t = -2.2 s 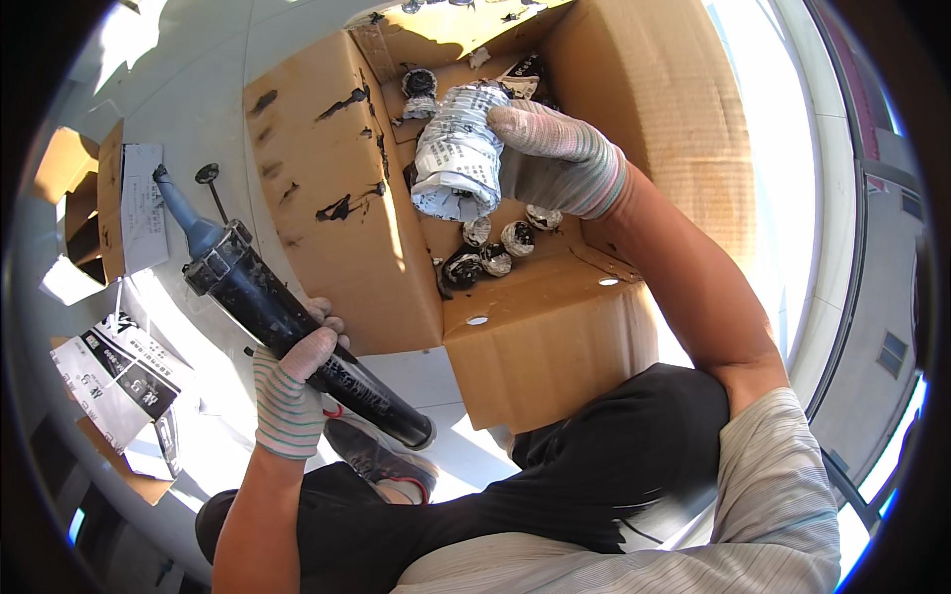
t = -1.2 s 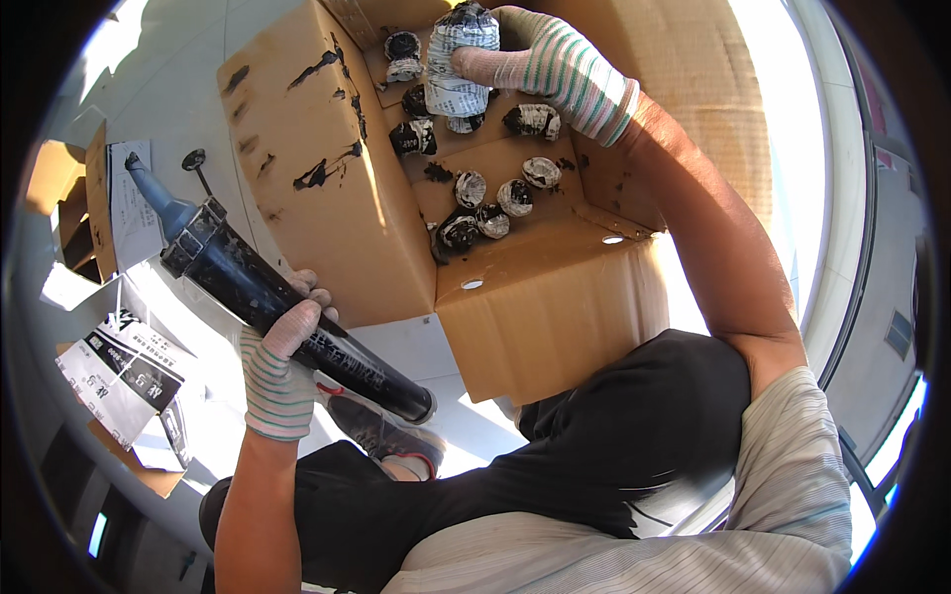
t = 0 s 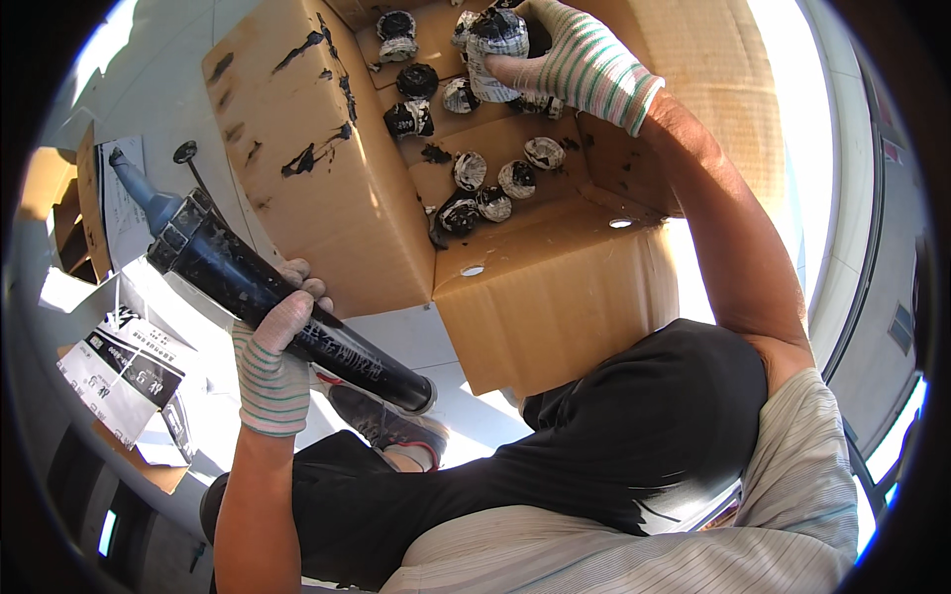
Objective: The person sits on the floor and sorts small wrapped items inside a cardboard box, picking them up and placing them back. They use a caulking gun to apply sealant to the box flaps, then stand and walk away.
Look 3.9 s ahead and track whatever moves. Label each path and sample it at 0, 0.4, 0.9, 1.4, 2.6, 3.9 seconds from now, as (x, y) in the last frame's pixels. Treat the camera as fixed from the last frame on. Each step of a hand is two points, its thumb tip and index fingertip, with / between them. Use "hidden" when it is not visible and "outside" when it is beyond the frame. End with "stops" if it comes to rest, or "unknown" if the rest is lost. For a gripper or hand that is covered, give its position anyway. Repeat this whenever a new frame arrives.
black caulking gun barrel with blue nozzle: (273, 300) (275, 302) (274, 297) (273, 286) (263, 335) (322, 369)
long crumpled white sealant wrapper: (496, 56) (503, 44) (510, 26) (508, 28) hidden (491, 129)
left hand: (299, 295)/(295, 268) (304, 295)/(295, 266) (311, 299)/(298, 278) (334, 312)/(310, 273) (335, 357)/(315, 315) (297, 337)/(301, 338)
right hand: (482, 63)/(502, 29) (491, 49)/(519, 18) (497, 37)/(525, 11) (494, 37)/(527, 11) (501, 27)/(531, 8) (509, 149)/(520, 108)

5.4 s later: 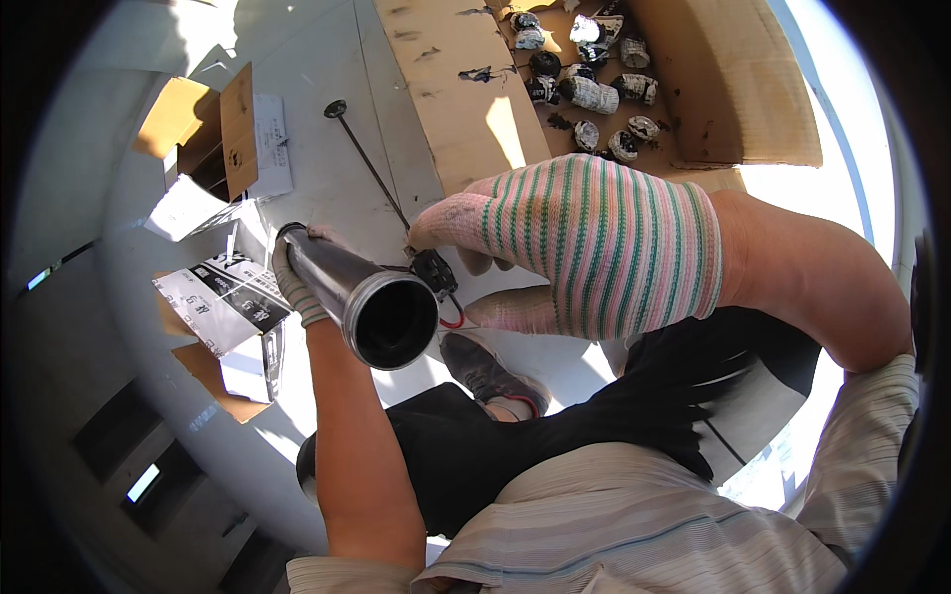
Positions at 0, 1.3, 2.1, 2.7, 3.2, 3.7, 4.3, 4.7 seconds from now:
black caulking gun barrel with blue nozzle: (345, 285) (325, 328) (377, 364) (367, 352) stops
left hand: (279, 237)/(296, 234) (341, 318)/(329, 315) (396, 366)/(378, 375) (297, 282)/(298, 294) (469, 109)/(391, 72) (528, 168)/(405, 136) (512, 160)/(409, 130) (515, 157)/(410, 129)
right hand: (479, 317)/(430, 239) (565, 181)/(537, 152) (575, 146)/(573, 132) (622, 170)/(624, 169) (623, 178)/(636, 184) (625, 183)/(634, 187) (649, 104)/(648, 112) (627, 162)/(633, 156)

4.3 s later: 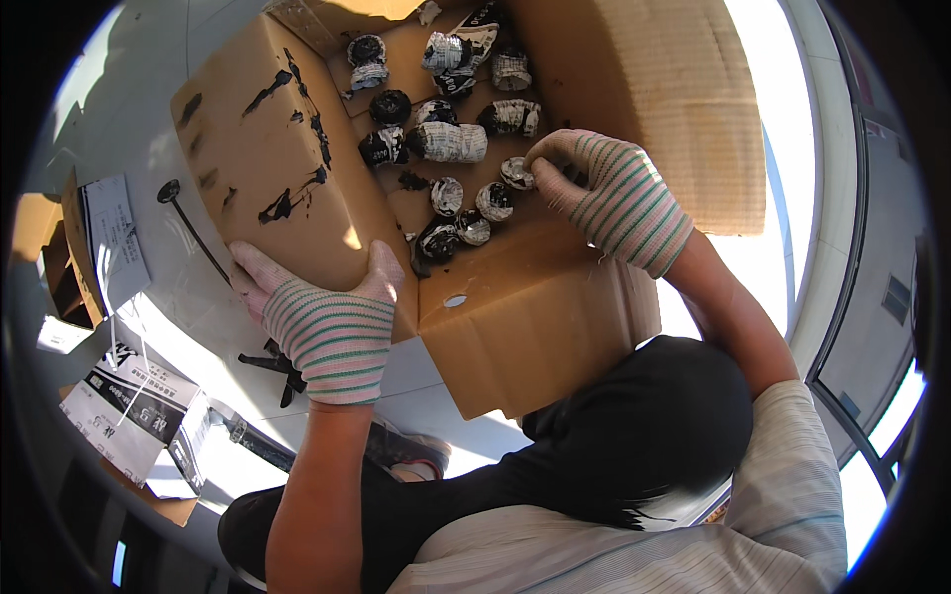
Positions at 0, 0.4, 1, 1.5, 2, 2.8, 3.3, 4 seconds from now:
right hand: (539, 169)/(537, 173) (508, 217)/(515, 206) (502, 212)/(508, 209) (513, 224)/(515, 220) (574, 257)/(546, 242) (546, 239)/(528, 225) (517, 232)/(491, 205) (519, 228)/(501, 212)

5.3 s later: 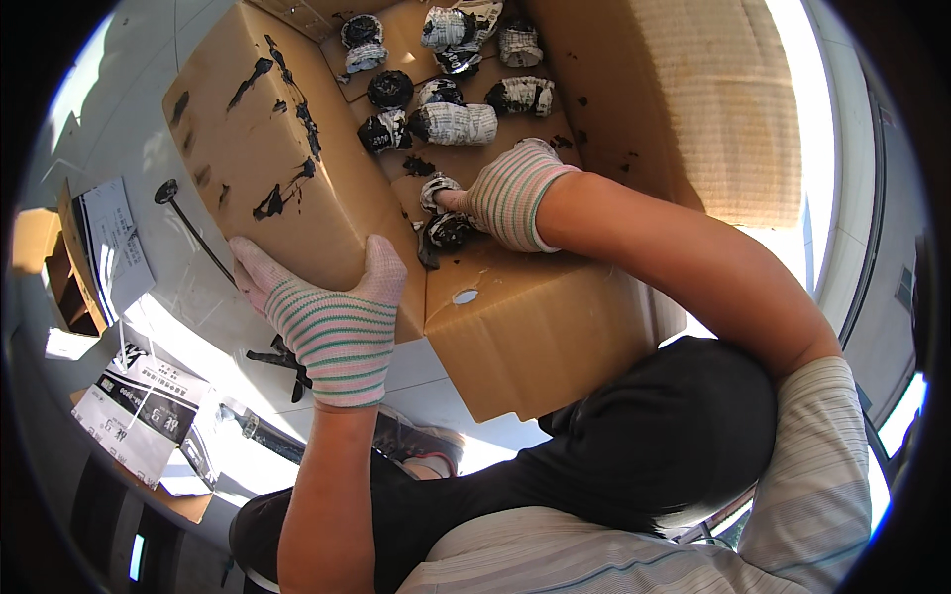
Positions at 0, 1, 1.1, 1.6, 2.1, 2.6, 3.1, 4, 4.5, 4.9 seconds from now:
long crumpled white sealant wrapper: (453, 123) (453, 123) (453, 123) (453, 123) (448, 113) (449, 111) (447, 143) (455, 150) (470, 158) (470, 158)
right hand: (491, 212)/(453, 197) (472, 187)/(468, 182) (481, 172)/(475, 162) (482, 132)/(506, 135) (478, 127)/(489, 125) (474, 116)/(492, 108) (498, 182)/(485, 166) (511, 186)/(478, 161) (539, 125)/(513, 114) (570, 179)/(553, 169)

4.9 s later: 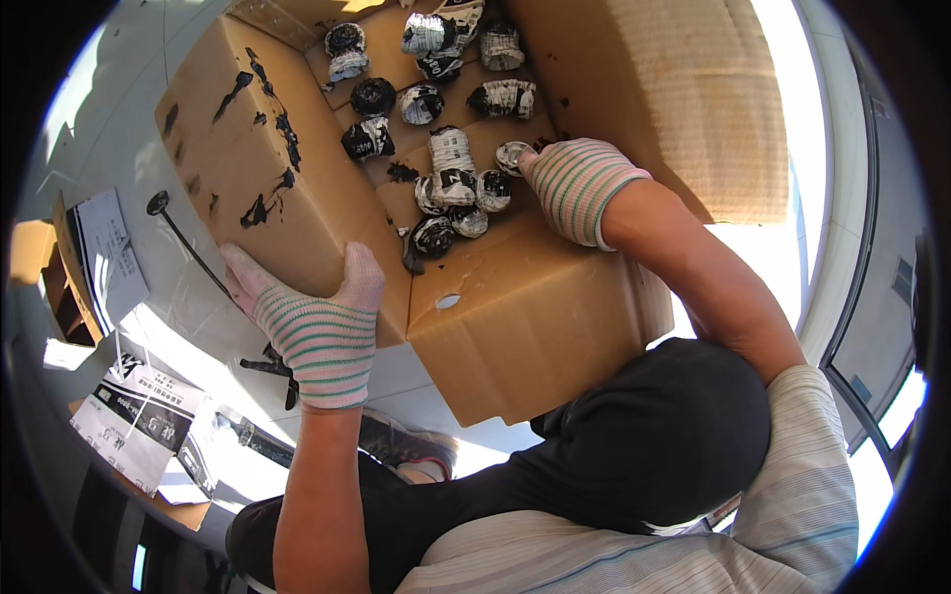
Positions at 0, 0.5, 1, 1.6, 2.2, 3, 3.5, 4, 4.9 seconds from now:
crumpled white and black sealant wrapper: (502, 99) (502, 99) (502, 99) (508, 97) (486, 84) (463, 98) (475, 93) (487, 102) (491, 105)
right hand: (555, 181)/(539, 171) (561, 214)/(551, 198) (562, 242)/(550, 225) (517, 141)/(530, 112) (480, 127)/(474, 103) (453, 173)/(453, 147) (467, 154)/(466, 132) (483, 144)/(490, 134) (440, 147)/(446, 144)

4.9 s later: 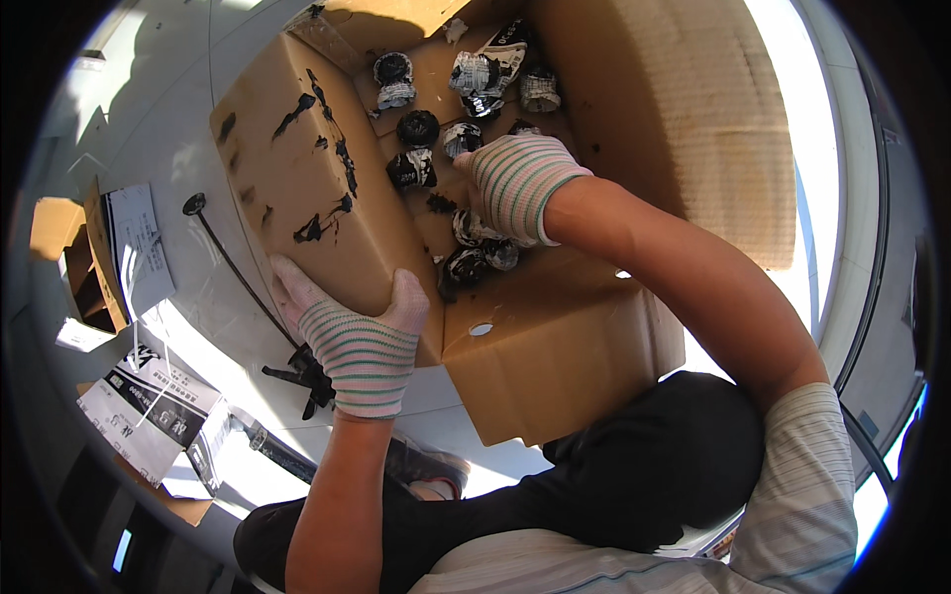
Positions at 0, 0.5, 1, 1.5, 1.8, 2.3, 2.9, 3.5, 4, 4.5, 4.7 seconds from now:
right hand: (478, 184)/(483, 181) (442, 196)/(429, 169) (433, 229)/(411, 180) (422, 243)/(406, 185) (422, 245)/(406, 187) (425, 242)/(412, 187) (451, 193)/(449, 175) (443, 131)/(436, 117) (426, 109)/(411, 95) (417, 90)/(398, 88) (420, 91)/(397, 85)

